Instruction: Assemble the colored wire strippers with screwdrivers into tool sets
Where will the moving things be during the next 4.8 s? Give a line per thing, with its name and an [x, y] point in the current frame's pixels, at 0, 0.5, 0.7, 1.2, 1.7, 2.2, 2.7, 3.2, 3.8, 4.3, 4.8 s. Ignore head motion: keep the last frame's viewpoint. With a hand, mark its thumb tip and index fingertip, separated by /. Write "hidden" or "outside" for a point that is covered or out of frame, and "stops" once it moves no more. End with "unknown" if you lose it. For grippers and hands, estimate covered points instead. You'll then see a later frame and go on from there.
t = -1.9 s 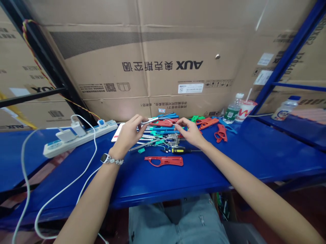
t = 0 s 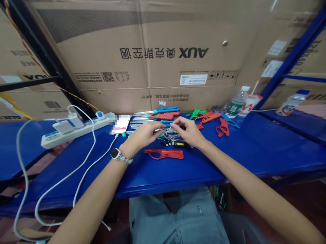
metal tube with white wires: [158, 131] [158, 131] [159, 131] [158, 130] [157, 130] [154, 129] [150, 129] [144, 131] [143, 148] [141, 143] [144, 144]
left hand: [165, 131]/[167, 129] [167, 130]/[166, 131] [167, 132]/[167, 127] [163, 130]/[166, 127] [166, 130]/[167, 129] [160, 128]/[161, 128] [157, 128]/[158, 130] [154, 129]/[154, 130] [149, 149]/[150, 149] [151, 143]/[150, 145] [162, 144]/[163, 137]
right hand: [171, 125]/[173, 128] [169, 126]/[171, 129] [167, 127]/[170, 132] [167, 131]/[168, 132] [167, 130]/[170, 132] [170, 135]/[169, 127] [171, 135]/[172, 130] [171, 138]/[173, 137] [172, 153]/[168, 154] [173, 150]/[171, 150] [172, 148]/[172, 149]

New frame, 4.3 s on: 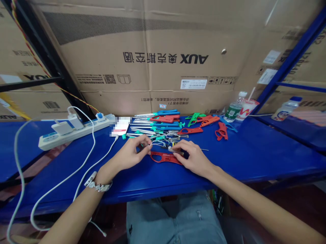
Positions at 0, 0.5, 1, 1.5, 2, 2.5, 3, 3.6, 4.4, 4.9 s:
red plastic handle shell: [166, 158] [168, 158] [171, 158] [170, 158] [169, 157] [169, 157] [171, 156] [175, 156] [177, 156] [178, 158]
metal tube with white wires: [143, 146] [145, 147] [145, 150] [144, 152] [143, 153] [143, 154] [142, 156] [130, 164] [133, 162] [142, 158]
left hand: [153, 145]/[151, 148] [164, 147]/[164, 139] [170, 148]/[167, 149] [165, 152]/[164, 153] [164, 153]/[162, 154] [164, 154]/[161, 155] [170, 159]/[171, 157] [174, 159]/[172, 159] [174, 159]/[172, 161] [177, 152]/[172, 152]
right hand: [174, 153]/[172, 152] [173, 150]/[173, 152] [174, 149]/[176, 150] [176, 152]/[173, 149] [175, 152]/[170, 150] [171, 154]/[169, 149] [174, 153]/[168, 150] [175, 154]/[171, 154] [179, 154]/[177, 153] [179, 152]/[179, 152]

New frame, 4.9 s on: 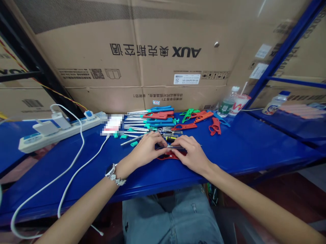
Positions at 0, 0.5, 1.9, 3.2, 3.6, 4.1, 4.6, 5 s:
red plastic handle shell: [170, 155] [168, 154] [166, 153] [164, 150] stops
metal tube with white wires: [133, 157] [132, 159] [126, 163] [121, 163] [121, 163] [120, 163] [120, 163] [124, 160]
left hand: [171, 149]/[165, 149] [166, 157]/[166, 152] [166, 157]/[165, 151] [166, 150]/[163, 148] [166, 151]/[163, 146] [167, 152]/[162, 148] [163, 154]/[166, 147] [165, 151]/[167, 147]
right hand: [172, 149]/[172, 149] [174, 152]/[167, 149] [173, 152]/[167, 153] [170, 152]/[165, 148] stops

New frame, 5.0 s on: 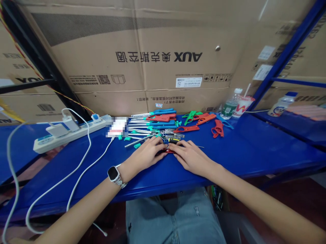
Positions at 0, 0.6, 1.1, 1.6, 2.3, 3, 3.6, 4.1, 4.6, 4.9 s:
metal tube with white wires: [128, 161] [126, 163] [125, 163] [125, 163] hidden hidden [130, 175] [143, 157] [142, 156] [142, 153]
left hand: [167, 152]/[169, 149] [168, 152]/[170, 145] [168, 154]/[173, 150] [168, 153]/[171, 146] [168, 150]/[164, 147] [166, 147]/[163, 151] [166, 146]/[164, 153] [155, 157]/[156, 148] [151, 155]/[153, 150] [150, 153]/[152, 152]
right hand: [174, 154]/[167, 147] [175, 155]/[169, 147] [183, 151]/[176, 146] [179, 154]/[176, 150] [179, 153]/[175, 151] [179, 153]/[176, 150] [180, 152]/[176, 149] [181, 152]/[177, 149] [170, 153]/[168, 149] [152, 156]/[152, 151]

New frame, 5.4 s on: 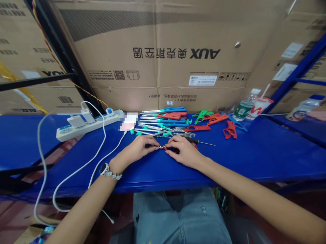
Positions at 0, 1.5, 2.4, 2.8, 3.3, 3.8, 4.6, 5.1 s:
red plastic handle shell: [176, 148] [176, 147] [176, 150] [177, 151] [182, 153] [177, 152] [181, 147] [178, 148]
right hand: [166, 151]/[164, 149] [165, 150]/[163, 148] [167, 147]/[166, 150] [167, 149]/[166, 150] [168, 149]/[167, 150] [168, 149]/[168, 153] [169, 152]/[163, 151] [174, 145]/[165, 141]

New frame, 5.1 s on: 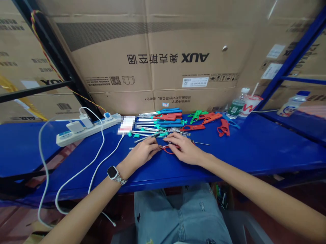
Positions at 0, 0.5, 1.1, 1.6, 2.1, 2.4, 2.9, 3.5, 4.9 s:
red plastic handle shell: [174, 148] [180, 149] [180, 150] [178, 150] [180, 151] [181, 152] [183, 154] [180, 150] [177, 150]
metal tube with white wires: [145, 148] [146, 147] [144, 147] [143, 148] [143, 150] [143, 151] [143, 150] [140, 152] [139, 151]
left hand: [161, 148]/[161, 151] [167, 150]/[167, 142] [179, 153]/[174, 147] [178, 153]/[174, 147] [179, 154]/[175, 149] [180, 153]/[176, 147] [180, 149]/[178, 149] [178, 153]/[177, 148] [177, 153]/[177, 148]
right hand: [170, 144]/[161, 141] [186, 147]/[177, 146] [182, 144]/[181, 144] [183, 146]/[184, 147] [187, 151]/[182, 149] [186, 147]/[183, 148] [186, 147]/[184, 149] [185, 149]/[180, 150] [183, 153]/[178, 151]

